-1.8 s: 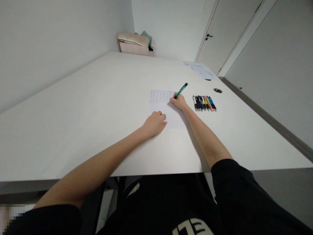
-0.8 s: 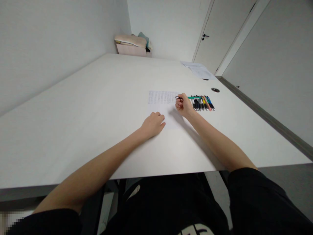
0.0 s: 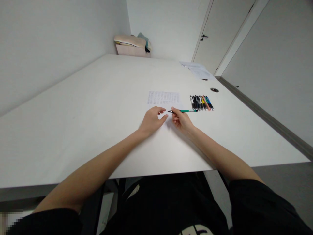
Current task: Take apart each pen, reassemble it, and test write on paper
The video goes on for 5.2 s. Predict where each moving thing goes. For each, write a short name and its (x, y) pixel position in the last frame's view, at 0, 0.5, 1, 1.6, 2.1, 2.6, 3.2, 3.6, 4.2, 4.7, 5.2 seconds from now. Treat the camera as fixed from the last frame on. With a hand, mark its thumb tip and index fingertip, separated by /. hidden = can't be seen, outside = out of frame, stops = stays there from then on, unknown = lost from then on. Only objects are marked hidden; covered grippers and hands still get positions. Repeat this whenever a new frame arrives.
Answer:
green pen with black grip: (183, 111) (180, 111) (181, 110) (181, 110) (181, 110) (181, 111) (181, 110) (183, 111) (178, 101) (176, 98) (189, 101)
left hand: (167, 115)/(166, 111) (168, 115)/(168, 116) (167, 114)/(165, 116) (159, 108)/(167, 114) (158, 107)/(166, 114) (158, 107)/(167, 114) (161, 108)/(168, 115) (172, 121)/(170, 124) (170, 117)/(168, 120) (157, 106)/(156, 111) (140, 109)/(139, 113)
right hand: (171, 107)/(174, 111) (174, 104)/(173, 109) (201, 100)/(188, 105) (199, 103)/(193, 108) (198, 104)/(193, 109) (197, 104)/(193, 109) (202, 102)/(193, 108) (195, 97)/(188, 106) (174, 107)/(177, 107) (175, 104)/(177, 102) (190, 104)/(190, 101)

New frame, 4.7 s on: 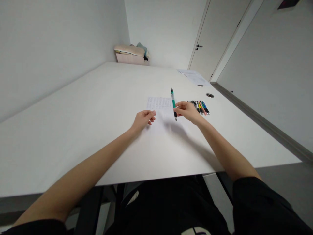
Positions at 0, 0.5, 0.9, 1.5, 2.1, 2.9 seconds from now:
green pen with black grip: (174, 104) (186, 106) (187, 106) (188, 108) stops
sheet of paper with test writing: (163, 114) (163, 114) (163, 114) (163, 114) (164, 113) (170, 115)
left hand: (157, 112)/(156, 116) (140, 115)/(139, 118) stops
right hand: (173, 109)/(175, 107) (187, 109)/(187, 106) (190, 108)/(188, 107) (167, 110)/(169, 106) (146, 125)/(149, 114) (167, 112)/(164, 110)

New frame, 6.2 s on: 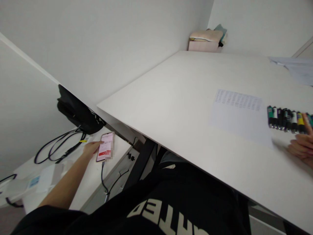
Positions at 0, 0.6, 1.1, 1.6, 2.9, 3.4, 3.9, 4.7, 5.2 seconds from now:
bunch of assorted pens: (290, 120) (290, 120) (290, 120) (290, 120) hidden (288, 116) (286, 114) (218, 88) (182, 85)

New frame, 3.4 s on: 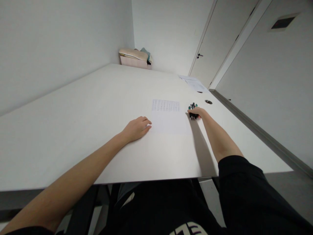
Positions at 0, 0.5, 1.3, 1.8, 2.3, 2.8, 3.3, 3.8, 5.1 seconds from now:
bunch of assorted pens: (194, 112) (193, 111) (152, 101) (119, 102) (122, 106) (124, 107) (125, 106) (121, 102) (121, 104)
blue pen with black grip: (203, 114) (203, 114) (203, 114) (203, 114) (203, 114) (203, 114) (133, 103) (128, 100) (130, 102)
left hand: (150, 126)/(151, 125) (114, 116)/(116, 117) (93, 110)/(95, 111) (93, 110)/(95, 111) (103, 113)/(105, 115) (122, 109)/(118, 105) (137, 107)/(132, 102) (127, 105)/(127, 98) (131, 105)/(127, 99)
right hand: (189, 112)/(193, 114) (190, 113)/(193, 112) (149, 105)/(152, 104) (116, 106)/(120, 102) (116, 109)/(125, 103) (172, 122)/(169, 122) (184, 127)/(183, 127) (178, 128)/(175, 123) (176, 124)/(175, 122)

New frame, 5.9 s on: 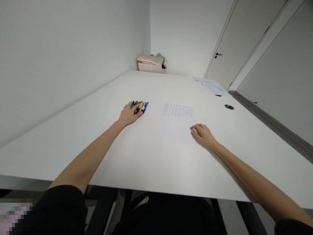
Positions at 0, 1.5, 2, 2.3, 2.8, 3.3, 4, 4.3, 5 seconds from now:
left hand: (142, 112)/(139, 104) (125, 118)/(124, 120) (126, 119)/(124, 121) (126, 119)/(124, 123) (128, 121)/(125, 125) (129, 122)/(126, 125) (155, 130)/(151, 134) (156, 131)/(151, 134) (142, 114)/(142, 114)

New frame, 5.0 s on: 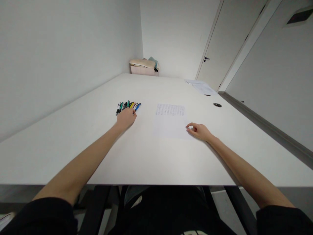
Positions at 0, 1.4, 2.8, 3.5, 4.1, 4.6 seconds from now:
blue pen with black grip: (137, 108) (173, 122) (175, 126) (176, 126) stops
left hand: (135, 114)/(135, 113) (163, 125)/(162, 123) (164, 127)/(165, 125) (166, 127)/(168, 126) (167, 130)/(168, 128) (168, 131)/(167, 129)
right hand: (188, 130)/(187, 128) (191, 123)/(187, 128) (185, 127)/(184, 128) (175, 129)/(173, 124) (175, 130)/(174, 127) (175, 130)/(175, 128)

